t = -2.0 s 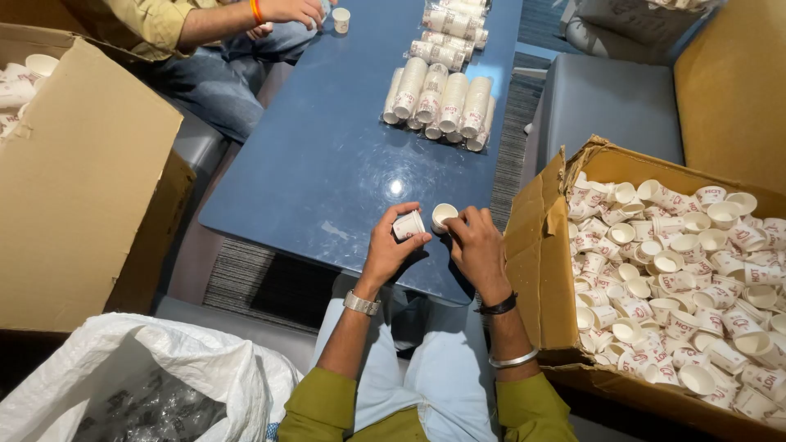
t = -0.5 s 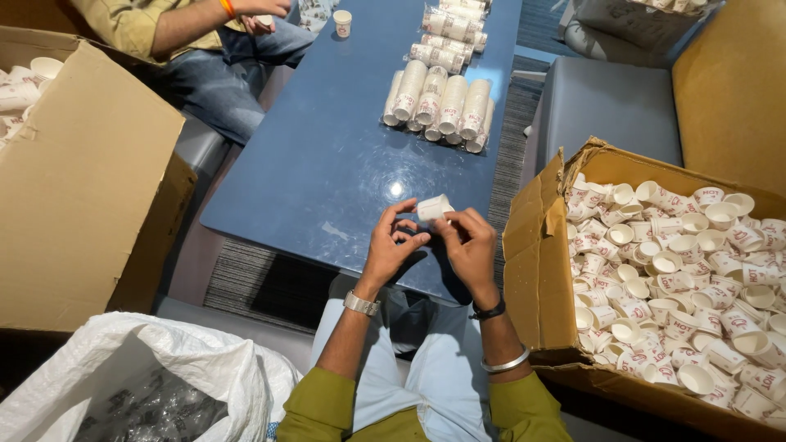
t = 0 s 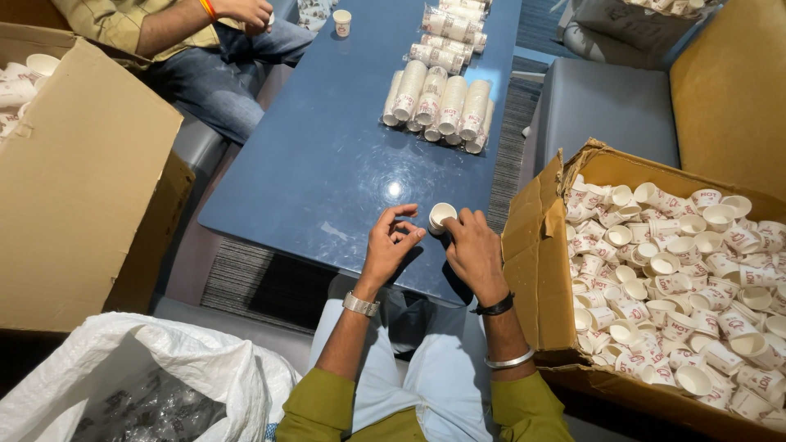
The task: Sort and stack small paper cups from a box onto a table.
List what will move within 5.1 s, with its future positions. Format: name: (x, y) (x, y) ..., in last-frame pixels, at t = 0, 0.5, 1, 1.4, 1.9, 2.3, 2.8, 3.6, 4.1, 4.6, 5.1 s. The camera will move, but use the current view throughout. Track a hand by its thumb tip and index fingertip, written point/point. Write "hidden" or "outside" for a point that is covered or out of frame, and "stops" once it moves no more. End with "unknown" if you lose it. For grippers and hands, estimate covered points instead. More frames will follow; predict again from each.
short stack of nested paper cups: hidden hidden hidden hidden (577, 214) (616, 228) (426, 255) (417, 254) (402, 239) stops
left hand: (423, 231)/(416, 207) (420, 229)/(415, 209) (415, 214)/(410, 197) (412, 211)/(409, 196) (413, 211)/(411, 197) (412, 215)/(409, 200) (389, 223)/(408, 213) (432, 272)/(433, 242) (416, 248)/(411, 222) (415, 249)/(412, 221) (410, 244)/(407, 223)
right hand: (452, 236)/(445, 225) (491, 273)/(483, 254) (575, 273)/(583, 233) (567, 258)/(565, 225) (573, 241)/(570, 239) (630, 228)/(631, 233) (443, 277)/(438, 265) (443, 249)/(443, 248) (458, 203)/(458, 198) (421, 230)/(423, 219) (433, 221)/(436, 218)

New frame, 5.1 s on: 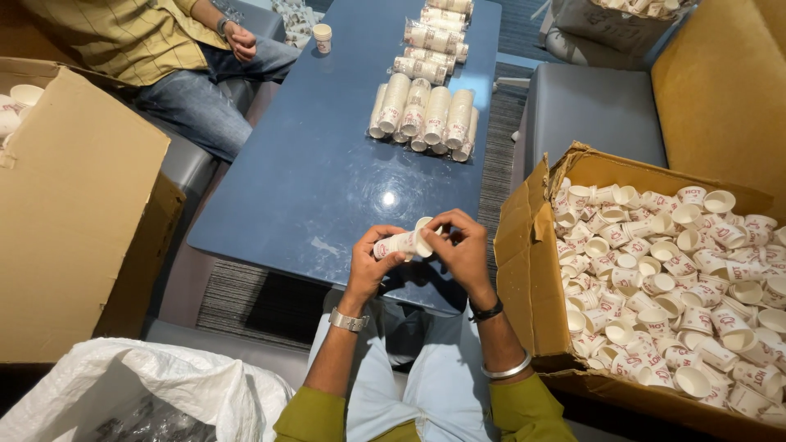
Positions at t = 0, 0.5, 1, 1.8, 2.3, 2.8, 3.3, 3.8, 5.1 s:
left hand: (404, 253)/(401, 233) (404, 252)/(400, 231) (397, 245)/(397, 226) (399, 247)/(401, 229) (400, 246)/(400, 228) (399, 248)/(401, 228) (399, 244)/(400, 227) (400, 245)/(401, 227) (370, 227)/(392, 222)
right hand: (425, 230)/(428, 227) (437, 218)/(438, 214) (405, 258)/(407, 249) (427, 247)/(425, 232) (445, 237)/(445, 229) (421, 251)/(421, 237) (445, 233)/(444, 226) (450, 240)/(443, 222) (450, 243)/(437, 222)

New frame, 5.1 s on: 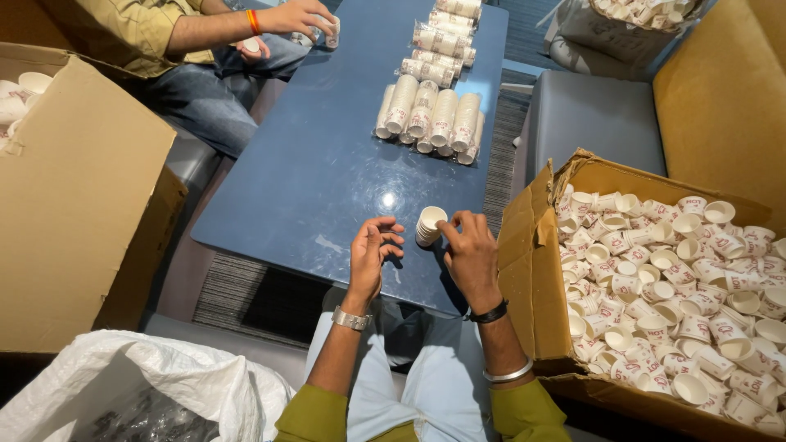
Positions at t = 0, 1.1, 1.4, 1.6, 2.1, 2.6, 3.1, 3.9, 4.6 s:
handful of paper cups: hidden hidden hidden hidden hidden (669, 219) (429, 220) (370, 202) (378, 205)
left hand: (372, 225)/(394, 221) (373, 216)/(391, 218) (373, 216)/(392, 218) (372, 217)/(391, 218) (374, 218)/(394, 220) (374, 218)/(394, 218) (384, 253)/(388, 208) (341, 203)/(365, 195) (371, 201)/(366, 205)
right hand: (452, 243)/(440, 221) (606, 287)/(608, 249) (570, 294)/(573, 247) (567, 294)/(566, 253) (576, 288)/(576, 265) (647, 233)/(649, 202) (402, 230)/(446, 194) (380, 195)/(373, 182) (389, 205)/(393, 199)

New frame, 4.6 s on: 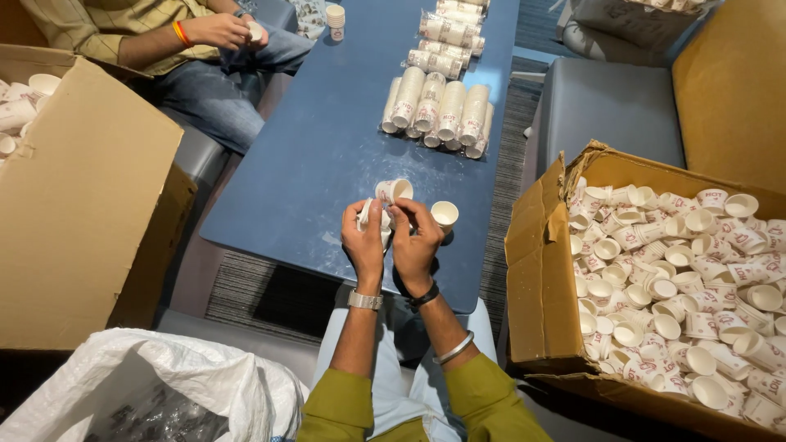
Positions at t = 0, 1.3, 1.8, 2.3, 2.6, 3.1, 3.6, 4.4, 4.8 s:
handful of paper cups: (383, 206) (315, 169) (352, 182) (381, 200) hidden hidden hidden hidden hidden
white paper cup: hidden (460, 190) (446, 206) (456, 210) hidden hidden hidden hidden hidden
white paper cup: hidden (319, 165) (354, 178) (384, 198) (456, 185) (456, 200) hidden hidden hidden
white paper cup: hidden (413, 215) (413, 215) (413, 215) (413, 215) (413, 215) hidden hidden (395, 205)
left hand: (376, 202)/(372, 206) (318, 167)/(310, 158) (352, 178)/(349, 171) (385, 207)/(377, 185) (398, 214)/(378, 179) (391, 206)/(382, 190) (389, 208)/(381, 194) (383, 206)/(378, 198) (389, 213)/(381, 207)
right hand: (395, 207)/(398, 200) (466, 205)/(467, 196) (457, 216)/(454, 207) (387, 212)/(390, 206) (470, 207)/(465, 189) (474, 224)/(466, 203) (410, 213)/(402, 193) (408, 205)/(407, 200) (401, 206)/(398, 202)

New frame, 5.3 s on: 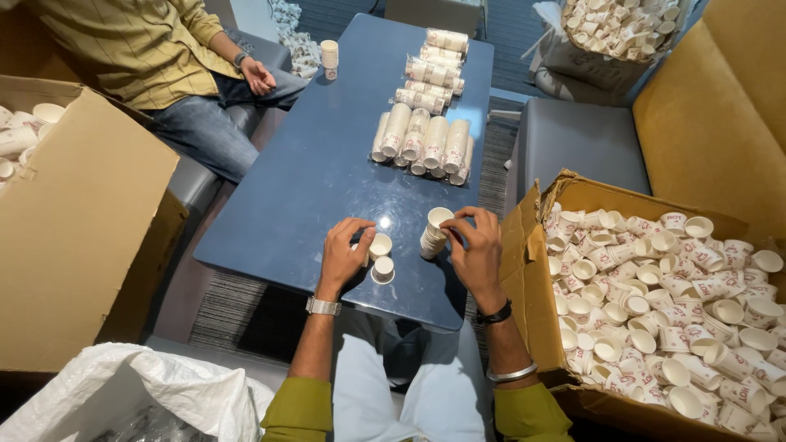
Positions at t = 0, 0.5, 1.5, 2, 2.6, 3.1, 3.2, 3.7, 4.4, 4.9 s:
white paper cup: (383, 269) (382, 266) (462, 210) (442, 216) (437, 226) (437, 226) (437, 226) (437, 226) hidden hidden
white paper cup: (379, 246) (381, 245) (380, 238) (381, 240) (381, 240) (378, 248) (378, 250) (406, 236) (441, 227) hidden
white paper cup: hidden hidden hidden hidden hidden hidden hidden (382, 256) (384, 254) (444, 212)
few nested paper cups: (365, 244) (365, 244) (365, 244) (365, 244) (365, 244) hidden hidden hidden (369, 268) (364, 261)
left hand: (374, 229)/(372, 225) (389, 247)/(381, 230) (390, 246)/(380, 227) (391, 247)/(380, 229) (388, 245)/(380, 228) (375, 255)/(384, 233) (383, 258)/(389, 235) (388, 270)/(397, 241) (388, 261)/(392, 241) (368, 244)/(381, 224)
right hand: (445, 228)/(446, 223) (376, 279)/(388, 257) (455, 221)/(466, 212) (440, 228)/(446, 214) (417, 251)/(435, 210) (385, 262)/(398, 243) (387, 260)/(395, 239) (421, 242)/(420, 232) (416, 247)/(416, 237) (455, 228)/(452, 213)

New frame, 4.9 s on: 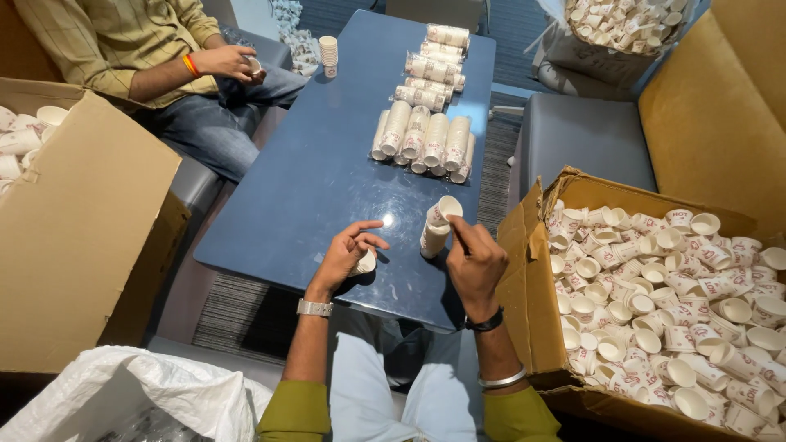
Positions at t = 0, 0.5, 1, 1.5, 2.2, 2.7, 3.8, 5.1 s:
few nested paper cups: (364, 260) (365, 261) (372, 247) (374, 247) (373, 247) (379, 244) (402, 229) hidden
left hand: (368, 243)/(382, 223) (361, 246)/(365, 205) (385, 258)/(386, 235) (382, 253)/(388, 237) (382, 254)/(379, 233) (380, 250)/(380, 235) (356, 237)/(370, 214) (349, 213)/(364, 211)
right hand: (456, 228)/(452, 213) (402, 260)/(403, 250) (385, 258)/(386, 253) (385, 262)/(387, 251) (455, 240)/(448, 227) (404, 253)/(402, 245) (417, 241)/(415, 230) (581, 281)/(584, 260)

